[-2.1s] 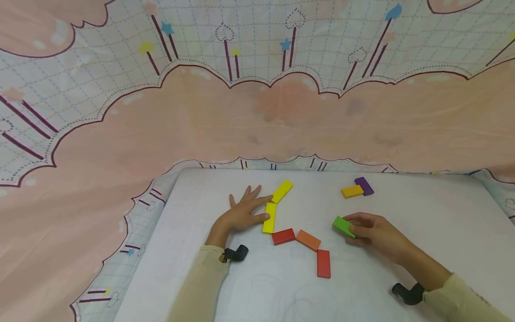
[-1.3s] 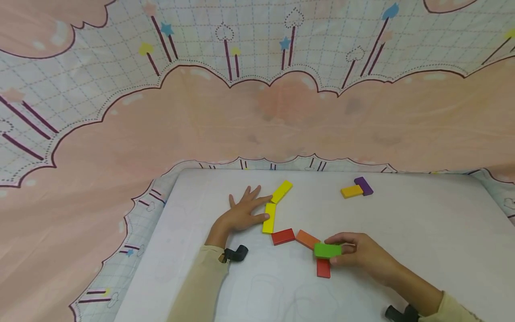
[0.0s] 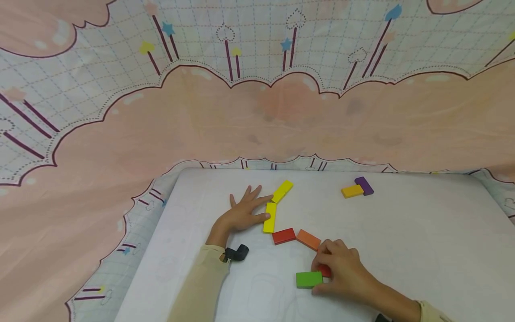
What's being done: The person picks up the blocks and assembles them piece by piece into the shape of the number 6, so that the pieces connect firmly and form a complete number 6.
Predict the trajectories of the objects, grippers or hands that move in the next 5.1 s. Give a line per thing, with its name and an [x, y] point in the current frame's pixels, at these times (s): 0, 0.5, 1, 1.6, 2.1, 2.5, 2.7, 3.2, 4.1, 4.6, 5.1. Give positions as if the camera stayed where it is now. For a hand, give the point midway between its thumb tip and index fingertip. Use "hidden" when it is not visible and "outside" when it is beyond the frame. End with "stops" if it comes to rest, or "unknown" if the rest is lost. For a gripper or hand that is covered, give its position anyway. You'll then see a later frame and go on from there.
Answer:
right hand: [306, 283] [306, 286] [308, 287] [307, 287] [307, 286] [307, 285] [308, 278] [329, 222] [349, 190] [348, 195] [345, 204]

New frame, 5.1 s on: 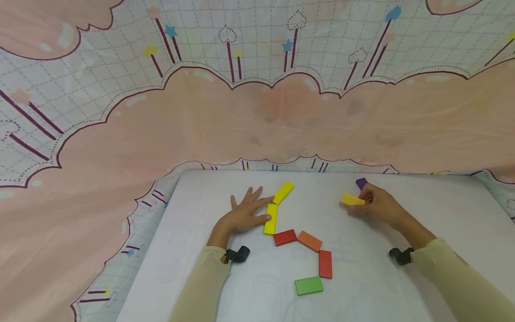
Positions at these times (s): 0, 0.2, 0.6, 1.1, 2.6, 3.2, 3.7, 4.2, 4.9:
golden yellow block: [352, 200] [349, 209] [334, 218] [311, 234] [282, 276] stops
right hand: [346, 204] [337, 209] [325, 220] [303, 230] [275, 272] [274, 270] [275, 271] [274, 272] [308, 221]

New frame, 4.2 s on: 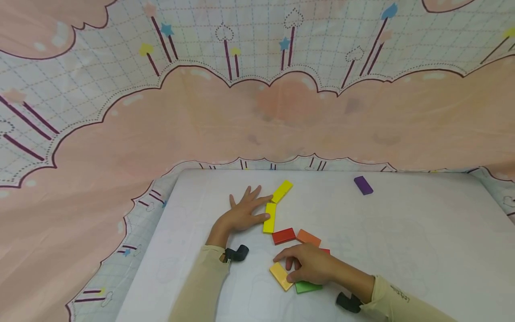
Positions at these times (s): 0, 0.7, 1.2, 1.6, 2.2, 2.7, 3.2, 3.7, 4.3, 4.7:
purple block: [363, 185] [363, 185] [363, 185] [362, 184] [361, 185] [362, 195] [350, 206] [329, 218] [310, 225] [302, 227]
right hand: [274, 272] [306, 220] [344, 183] [358, 180] [358, 184] [353, 197] [339, 205] [320, 214] [300, 221] [292, 223]

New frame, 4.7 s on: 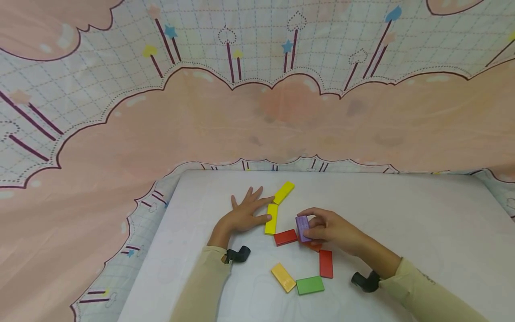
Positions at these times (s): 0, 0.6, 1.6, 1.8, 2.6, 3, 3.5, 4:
purple block: [303, 229] [290, 237] [272, 249] stops
right hand: [294, 224] [281, 233] [263, 245] [262, 246] [265, 248] [283, 252] [303, 287] [308, 275]

